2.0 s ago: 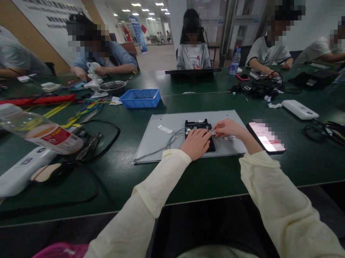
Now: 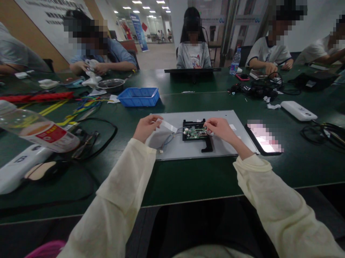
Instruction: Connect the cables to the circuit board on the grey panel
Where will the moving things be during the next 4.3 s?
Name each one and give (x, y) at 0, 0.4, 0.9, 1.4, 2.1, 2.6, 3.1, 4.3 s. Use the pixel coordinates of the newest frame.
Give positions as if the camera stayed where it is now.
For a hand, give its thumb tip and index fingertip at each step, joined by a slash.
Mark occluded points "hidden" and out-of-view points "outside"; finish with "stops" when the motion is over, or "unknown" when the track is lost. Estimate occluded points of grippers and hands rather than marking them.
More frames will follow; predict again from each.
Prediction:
long white tape strip: (169, 126) (173, 136) (171, 135) (172, 136) (172, 138) (174, 139) stops
left hand: (163, 122)/(163, 120) (170, 130)/(169, 128) (171, 133)/(170, 131) (171, 134)/(170, 130) (170, 135)/(170, 130) (173, 135)/(172, 135) (173, 135)/(176, 134) (175, 136)/(176, 135)
right hand: (206, 124)/(204, 128) (199, 128)/(196, 128) (177, 159)/(173, 150) (177, 159)/(173, 153) (177, 158)/(173, 153) (178, 158)/(173, 154) (177, 158)/(172, 153) (178, 160)/(172, 151)

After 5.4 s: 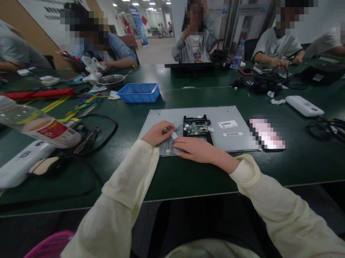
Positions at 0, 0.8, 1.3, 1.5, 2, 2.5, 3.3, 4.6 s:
long white tape strip: (174, 135) (173, 135) (171, 131) (169, 127) (166, 128) (169, 127) (164, 127) hidden
small white tape piece: (211, 129) (211, 129) (211, 129) (211, 129) (211, 128) (220, 124) (232, 124) hidden
small white tape piece: (200, 116) (200, 116) (200, 116) (200, 116) (200, 116) (200, 116) (200, 116) (218, 117)
left hand: (172, 132)/(175, 130) (168, 129)/(169, 127) (167, 126)/(167, 125) (161, 122)/(161, 121) (166, 122)/(166, 118) (175, 129)/(175, 127) (168, 127)/(169, 128) (173, 127)/(175, 128)
right hand: (178, 155)/(174, 150) (180, 151)/(179, 152) (186, 139)/(181, 138) (208, 120)/(204, 120) (213, 130)/(211, 128) (221, 122)/(221, 122) (199, 118)/(197, 115) (217, 115)/(214, 116)

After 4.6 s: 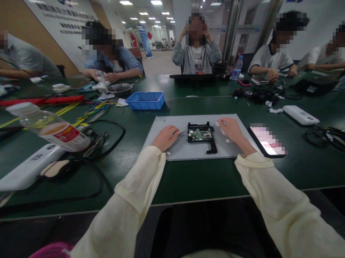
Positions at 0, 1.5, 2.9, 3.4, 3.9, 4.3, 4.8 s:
small white tape piece: (221, 123) (219, 124) (218, 124) (216, 123) (214, 118) (208, 119) (200, 121)
left hand: (180, 132)/(181, 134) (179, 135)/(177, 137) (181, 131)/(183, 130) (202, 134)/(203, 129) (203, 138)/(203, 132) (203, 139)/(203, 134) (203, 139)/(203, 135)
right hand: (220, 122)/(217, 123) (218, 125)/(214, 125) (217, 125)/(214, 123) (217, 125)/(215, 126) (214, 119)/(212, 120) (196, 121)/(194, 122) (195, 124)/(192, 124)

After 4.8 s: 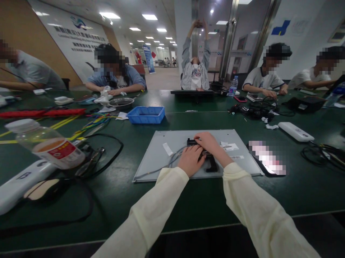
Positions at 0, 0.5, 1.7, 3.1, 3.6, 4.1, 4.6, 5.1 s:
small white tape piece: (234, 146) (234, 146) (224, 145) (223, 146) (216, 150) (215, 149) (215, 149) (218, 149)
small white tape piece: (202, 138) (195, 139) (198, 138) stops
left hand: (205, 156)/(205, 151) (205, 156)/(205, 151) (205, 155)/(206, 148) (205, 155)/(206, 147) (206, 155)/(206, 148) (212, 160)/(215, 150) (212, 159)/(214, 151) (209, 156)/(209, 147)
right hand: (196, 139)/(194, 140) (195, 139)/(193, 140) (228, 149)/(225, 147) (225, 145)/(222, 145) (218, 150)/(215, 150) (216, 149)/(213, 149) (215, 150)/(215, 151) (218, 145)/(216, 149)

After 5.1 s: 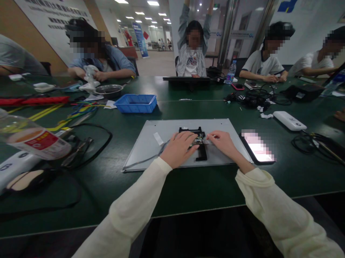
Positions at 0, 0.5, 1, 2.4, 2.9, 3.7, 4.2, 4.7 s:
long white tape strip: (158, 138) (158, 139) (160, 141) (166, 145) (168, 147) stops
left hand: (197, 147)/(198, 137) (157, 134)/(156, 128) (158, 137)/(161, 135) (168, 147)/(167, 143) (168, 147)/(169, 143) (169, 146)/(168, 144) stops
right hand: (208, 136)/(206, 139) (206, 135)/(205, 143) (205, 138)/(203, 142) (170, 166)/(168, 160) (170, 166)/(167, 159) (170, 166)/(168, 160) (170, 165)/(169, 161) (171, 166)/(170, 163)

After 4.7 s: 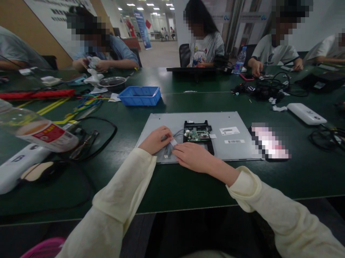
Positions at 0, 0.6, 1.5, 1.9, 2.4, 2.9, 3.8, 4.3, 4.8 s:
long white tape strip: (173, 141) (174, 141) (174, 141) (172, 139) (173, 140) (163, 134) (160, 130) stops
small white tape piece: (212, 136) (212, 136) (213, 135) (223, 129) (226, 125) (236, 129) stops
small white tape piece: (190, 122) (190, 122) (190, 122) (190, 122) (190, 122) (190, 122) hidden hidden (216, 123)
left hand: (173, 138)/(172, 140) (168, 136)/(168, 137) (169, 132)/(172, 130) (168, 130)/(169, 127) (168, 132)/(170, 130) (160, 128)/(159, 120) (192, 121)/(192, 122) (198, 115)/(197, 118) (214, 119)/(214, 122)
right hand: (177, 160)/(175, 157) (180, 158)/(181, 160) (215, 138)/(213, 135) (225, 127)/(225, 128) (227, 123)/(224, 122) (212, 125)/(208, 122) (200, 137)/(196, 132) (199, 137)/(195, 131) (199, 137)/(198, 134)

